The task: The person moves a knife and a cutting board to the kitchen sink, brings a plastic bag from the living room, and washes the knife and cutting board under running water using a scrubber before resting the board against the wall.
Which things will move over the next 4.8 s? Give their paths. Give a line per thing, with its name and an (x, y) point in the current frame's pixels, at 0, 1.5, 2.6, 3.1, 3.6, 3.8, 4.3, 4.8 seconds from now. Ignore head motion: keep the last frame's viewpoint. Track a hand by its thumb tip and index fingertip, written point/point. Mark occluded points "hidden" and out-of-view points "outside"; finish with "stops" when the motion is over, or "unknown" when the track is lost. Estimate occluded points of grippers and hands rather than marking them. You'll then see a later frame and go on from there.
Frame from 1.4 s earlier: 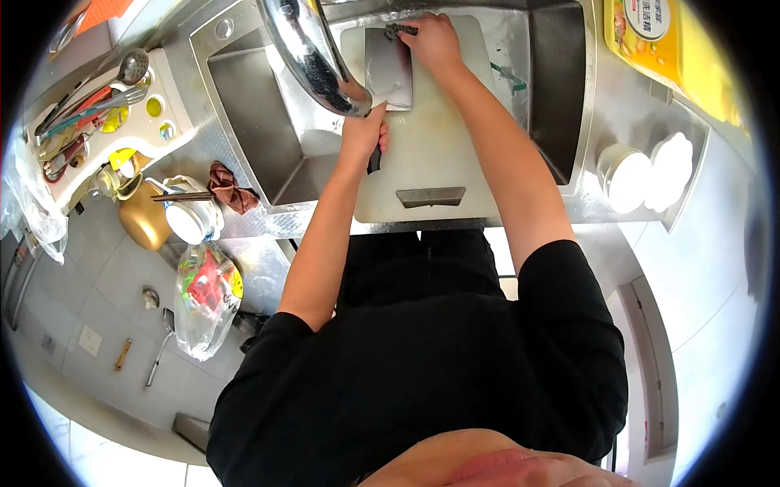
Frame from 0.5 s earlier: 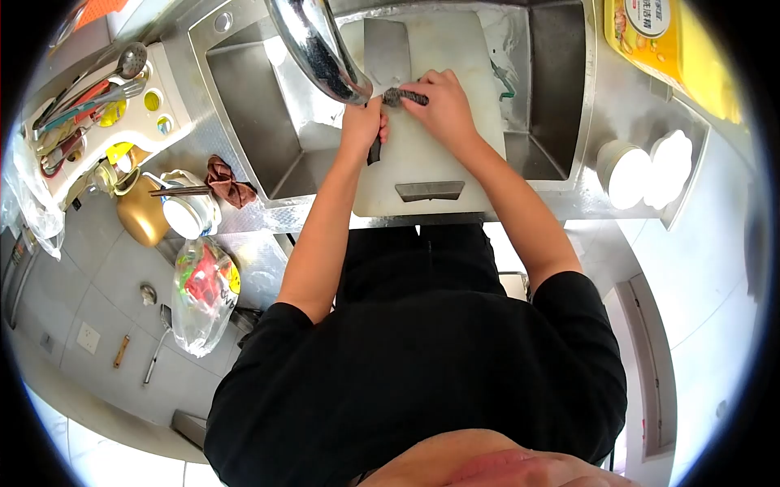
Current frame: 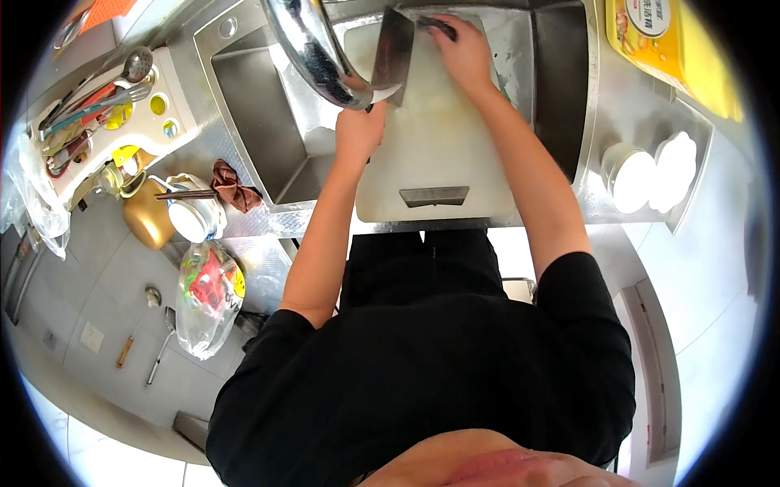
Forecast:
steel cleaver with black handle: (390, 68) (398, 71) (416, 43) (417, 70) (380, 116) (385, 119) (386, 125) (382, 132)
dark steel wool scrubber: (434, 26) (412, 29) (458, 52) (470, 65) (465, 28) stops
left hand: (380, 100)/(377, 94) (401, 111)/(394, 95) (423, 77)/(405, 76) (402, 80)/(393, 96) (365, 109)/(377, 149) (359, 126)/(371, 167) (355, 140)/(367, 182) (369, 138)/(379, 177)
right hand: (433, 32)/(439, 20) (408, 38)/(416, 28) (451, 44)/(465, 43) (478, 73)/(499, 58) (348, 54)/(381, 27) (354, 42)/(384, 15) (373, 34)/(401, 12) unknown

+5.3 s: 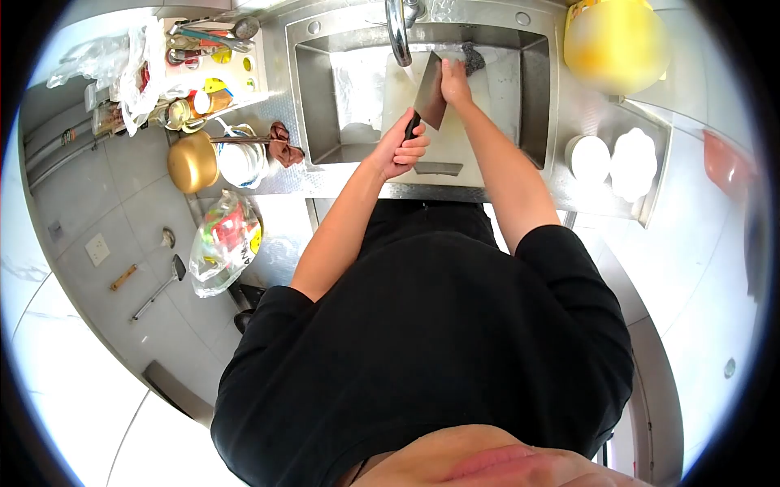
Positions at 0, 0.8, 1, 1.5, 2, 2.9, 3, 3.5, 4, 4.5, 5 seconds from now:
steel cleaver with black handle: (428, 97) (424, 102) (419, 101) (415, 106) (416, 103) (400, 106) (403, 99) (377, 139) (341, 117) (123, 116) (74, 98)
left hand: (412, 109)/(415, 134) (422, 108)/(422, 135) (416, 112)/(420, 138) (408, 116)/(416, 139) (411, 117)/(418, 142) (413, 130)/(399, 132) (416, 128)/(405, 132) (385, 137)/(388, 145) (353, 135)/(354, 142) (206, 150)/(184, 114) (65, 119)/(62, 106)
right hand: (441, 61)/(454, 58) (418, 67)/(430, 58) (409, 72)/(421, 65) (402, 77)/(416, 72) (405, 79)/(418, 75) (404, 80)/(403, 84) (409, 81)/(406, 85) (365, 123)/(366, 135) (344, 122)/(350, 129) (159, 147)/(145, 122) (72, 102)/(75, 89)

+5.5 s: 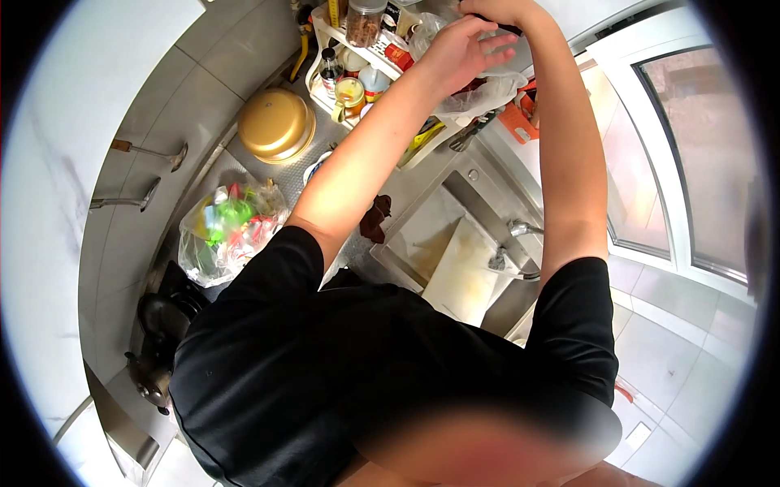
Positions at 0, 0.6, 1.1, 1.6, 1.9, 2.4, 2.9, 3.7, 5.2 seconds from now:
dark steel wool scrubber: (497, 261) (497, 261) (497, 261) (497, 261) (497, 261) (496, 261) (454, 238) (494, 252) (489, 280)
left hand: (491, 24)/(499, 23) outside (446, 3)/outside (459, 54)/(470, 29) (464, 203)/(477, 196) (446, 272)/(436, 261) (451, 261)/(445, 263) (448, 263)/(443, 263) (458, 270)/(460, 272)
right hand: (467, 8)/(478, 11) outside outside (460, 5)/outside (475, 229)/(471, 218) (491, 265)/(503, 261) (467, 243)/(471, 238) (496, 249)/(499, 251) (492, 277)/(498, 276)

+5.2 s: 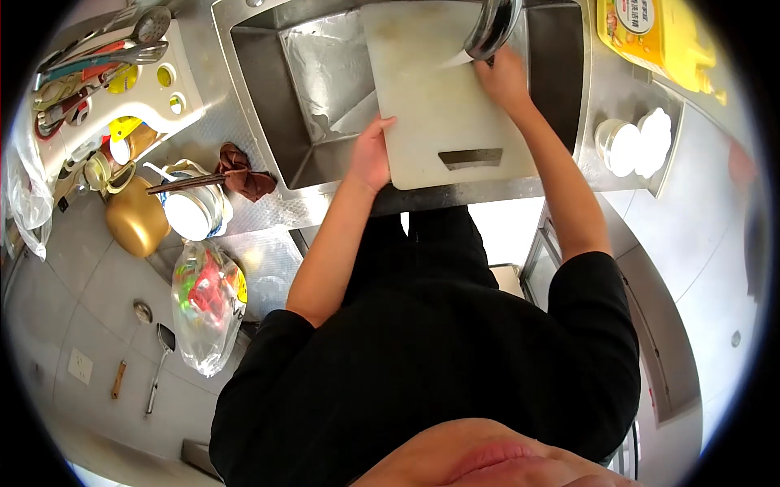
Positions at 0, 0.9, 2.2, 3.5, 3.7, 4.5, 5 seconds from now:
white plastic cutting board: (441, 95) (449, 50) (455, 51) (448, 69) (447, 72) (457, 80) (471, 83)
dark steel wool scrubber: (487, 58) (483, 61) (515, 49) (474, 75) (503, 81) (417, 70) (425, 66)
left hand: (391, 114)/(405, 105) (411, 41)/(441, 20) (381, 46)/(419, 10) (423, 73)/(436, 52) (427, 83)/(436, 61) (434, 98)/(435, 69) (432, 97)/(434, 69)
right hand: (475, 59)/(483, 49) (489, 70)/(488, 60) (521, 55)/(513, 39) (491, 73)/(488, 59) (503, 82)/(495, 68) (437, 73)/(425, 67) (445, 64)/(429, 58)

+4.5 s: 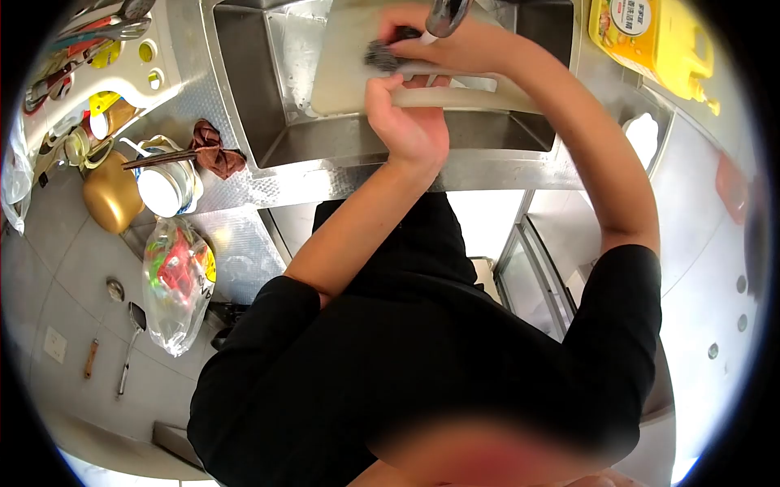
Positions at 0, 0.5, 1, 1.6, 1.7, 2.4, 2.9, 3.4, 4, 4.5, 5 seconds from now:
white plastic cutting board: (420, 58) (431, 62) (433, 56) (373, 30) (378, 27) (392, 45) (389, 62) (392, 65) (443, 45) (467, 58) (455, 54)
dark steel wool scrubber: (388, 51) (398, 47) (470, 18) (428, 13) (426, 16) (369, 40) (350, 66) (377, 16) (498, 42) outside (366, 25)
left hand: (397, 77)/(403, 49) (395, 76)/(402, 49) (393, 77)/(401, 52) (335, 46)/(340, 24) (349, 43)/(355, 24) (369, 67)/(372, 38) (340, 92)/(365, 53) (336, 101)/(355, 55) (431, 48)/(442, 29) (429, 82)/(459, 93) (420, 52)/(437, 28)
right hand: (406, 54)/(396, 48) (417, 46)/(402, 40) (471, 23)/(465, 18) (452, 15)/(446, 12) (446, 21)/(437, 15) (372, 45)/(360, 33) (348, 72)/(338, 60) (375, 29)/(370, 21) (492, 48)/(481, 36) (403, 6)/outside (381, 31)/(371, 17)

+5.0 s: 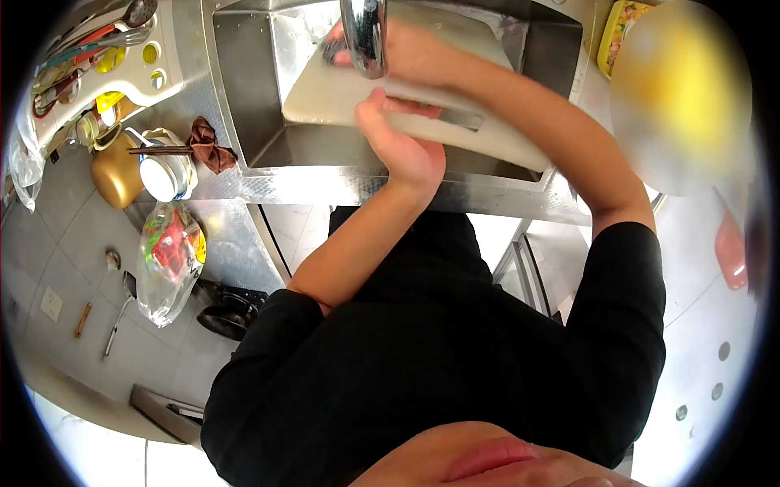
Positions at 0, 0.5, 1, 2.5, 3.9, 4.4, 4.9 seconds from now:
white plastic cutting board: (412, 85) (428, 60) (373, 59) (309, 97) (320, 104) (309, 99) (315, 106)
dark steel wool scrubber: (335, 50) (424, 24) (392, 17) (330, 35) (291, 56) (362, 100) (361, 68)
left hand: (370, 86)/(400, 56) (382, 45)/(386, 19) (274, 60)/(310, 22) (251, 136)/(272, 89) (283, 155)/(301, 120) (274, 148)/(296, 112) (273, 152)/(295, 119)
right hand: (346, 57)/(343, 40) (422, 29)/(417, 23) (372, 30)/(369, 21) (326, 45)/(329, 32) (292, 59)/(299, 46) (363, 98)/(365, 85) (363, 75)/(368, 61)

